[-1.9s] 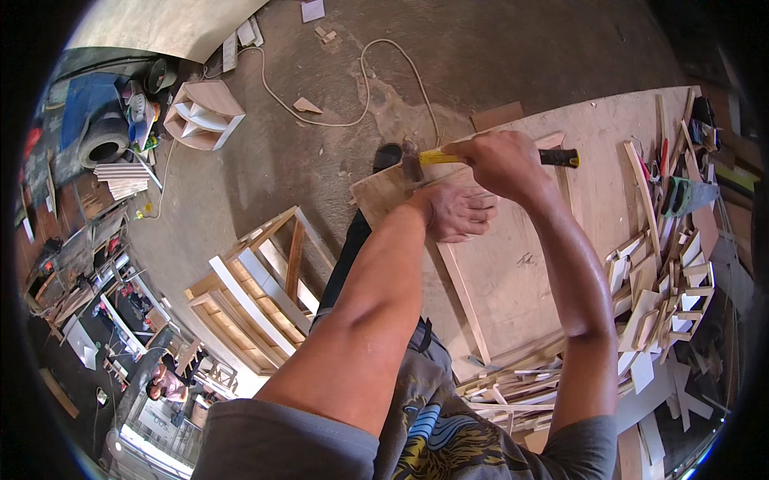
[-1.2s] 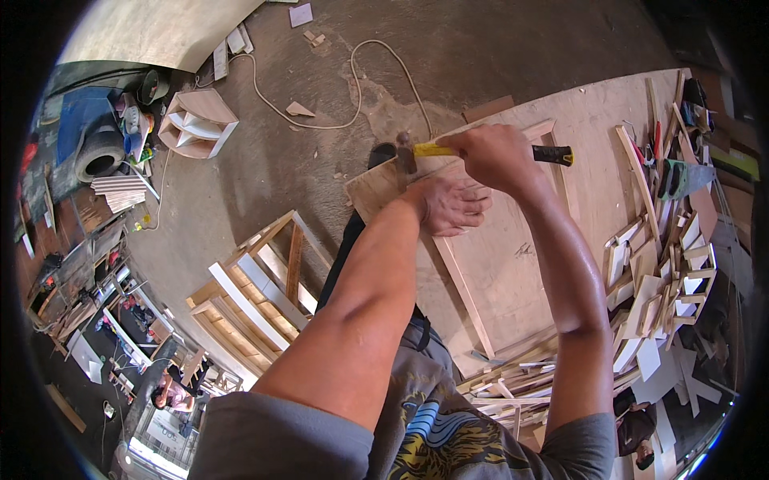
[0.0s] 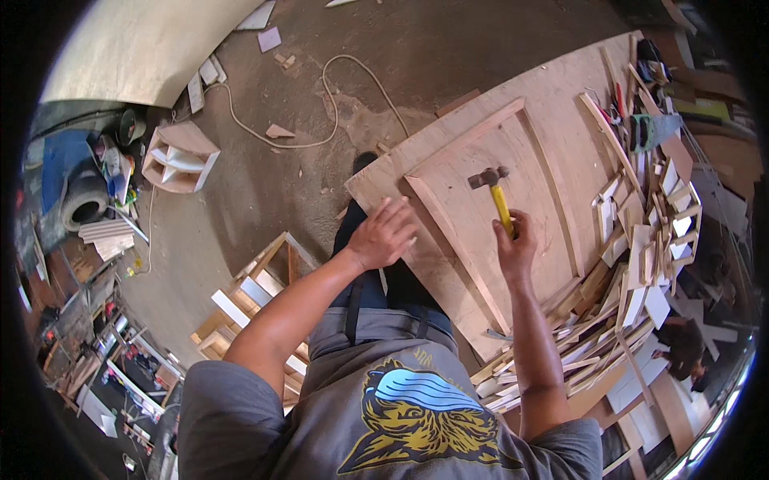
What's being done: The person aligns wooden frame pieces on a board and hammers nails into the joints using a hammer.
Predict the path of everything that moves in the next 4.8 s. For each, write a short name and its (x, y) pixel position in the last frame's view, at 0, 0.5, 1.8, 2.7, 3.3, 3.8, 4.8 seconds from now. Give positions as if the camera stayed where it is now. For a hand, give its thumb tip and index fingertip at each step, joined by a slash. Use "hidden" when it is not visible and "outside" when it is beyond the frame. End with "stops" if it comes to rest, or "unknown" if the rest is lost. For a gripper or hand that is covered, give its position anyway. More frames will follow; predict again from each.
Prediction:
yellow-handled hammer: (501, 206) (488, 245) (565, 151) (598, 155) stops
wooden frame with legs and crossbar: hidden hidden (573, 334) (573, 334) (573, 334) (573, 329) (565, 361)
left hand: (410, 242)/(412, 227) (367, 174)/(368, 157) (535, 106)/(539, 101) (564, 130)/(575, 134) (552, 247)/(563, 257) (633, 265)/(640, 254) (613, 306)/(602, 304)
right hand: (496, 222)/(507, 213) (470, 253)/(483, 250) (549, 135)/(553, 142) (517, 244)/(516, 247) (475, 329)/(468, 337) (507, 354)/(504, 346) (484, 406)/(481, 400)

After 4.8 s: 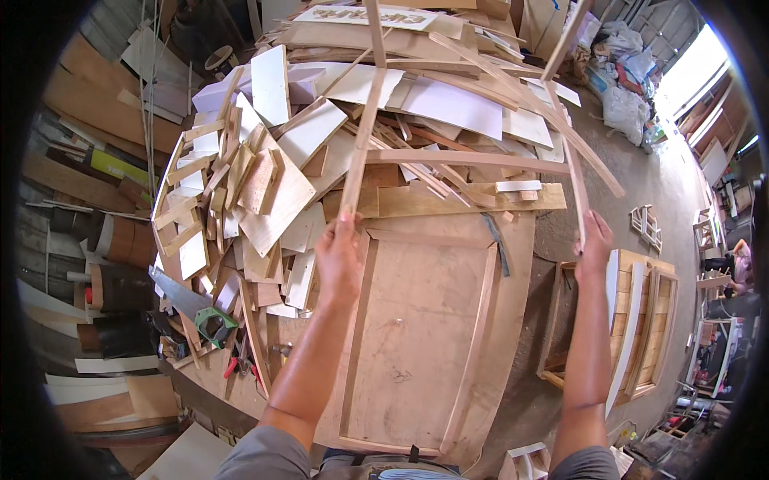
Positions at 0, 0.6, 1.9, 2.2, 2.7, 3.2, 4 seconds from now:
wooden frame with legs and crossbar: (463, 160) (324, 76) (317, 81) (317, 81) (317, 81) (317, 81) hidden
left hand: (347, 211)/(362, 220) (216, 117)/(225, 125) (468, 243)/(470, 228) (471, 244)/(475, 234) (473, 246)/(476, 238) (472, 249)/(477, 236) (342, 341)/(341, 332)
right hand: (587, 211)/(581, 210) (428, 97)/(420, 103) (484, 262)/(492, 261) (479, 265)/(486, 265) (478, 266)/(484, 267) (478, 266)/(489, 260) (400, 349)/(401, 348)

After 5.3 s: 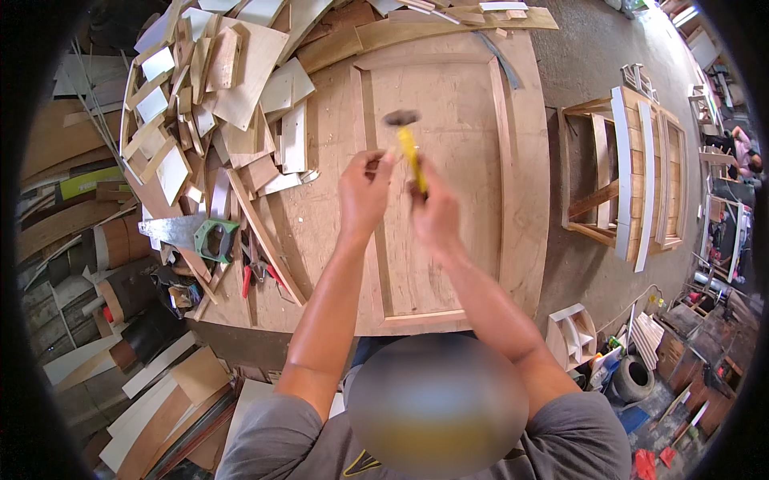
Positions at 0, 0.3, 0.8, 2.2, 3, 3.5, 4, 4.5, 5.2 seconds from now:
yellow-handled hammer: (415, 166) (465, 122) (463, 142) stops
small nail: hidden hidden hidden hidden (538, 155) (554, 94) hidden hidden (482, 60)
left hand: (390, 155)/(383, 156) (424, 154)/(416, 154) (423, 161)/(415, 164) (419, 147)/(414, 148) (488, 105)/(478, 90) (490, 83)/(466, 62) (477, 77)/(459, 59) (478, 80)/(463, 62) (485, 90)/(462, 68)
right hand: (413, 186)/(422, 153) (460, 157)/(466, 127) (449, 213)/(450, 210) (446, 209)/(443, 211) (540, 157)/(539, 156) (556, 91)/(555, 92) (571, 98)/(570, 99) (553, 90)/(553, 92) (484, 59)/(483, 62)

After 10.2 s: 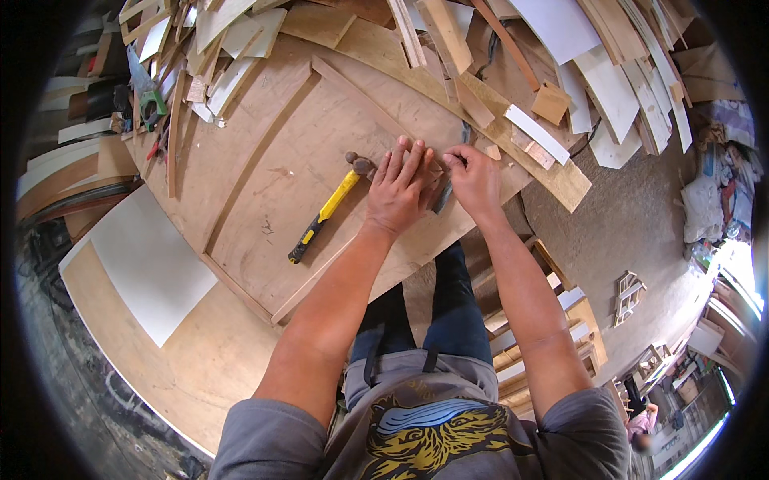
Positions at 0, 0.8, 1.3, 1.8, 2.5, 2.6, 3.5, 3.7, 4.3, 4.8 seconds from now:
yellow-handled hammer: (329, 208) (329, 208) (329, 208) (329, 208) (329, 208) (329, 208) (333, 206) (315, 191) (479, 174) (512, 173)
right hand: (447, 156)/(448, 155) (452, 163)/(453, 162) (453, 158)/(453, 157) (444, 153)/(443, 153) (441, 155)/(442, 153) (440, 155)/(441, 154) (355, 184)/(352, 178) (334, 168)/(332, 167) (465, 155)/(438, 123) (499, 170)/(491, 136)

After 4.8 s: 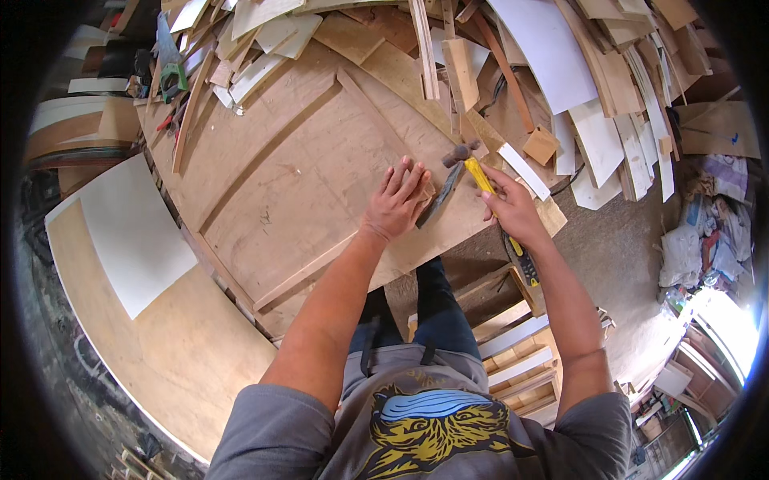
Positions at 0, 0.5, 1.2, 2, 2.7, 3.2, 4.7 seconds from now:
yellow-handled hammer: (495, 202) (486, 192) (483, 193) (482, 194) (481, 194) (482, 192) (473, 203)
right hand: (484, 197)/(482, 166) (479, 192)/(474, 169) (478, 191)/(472, 168) (477, 197)/(469, 173) (477, 198)/(469, 175) (477, 194)/(471, 170) (473, 206)/(470, 182)

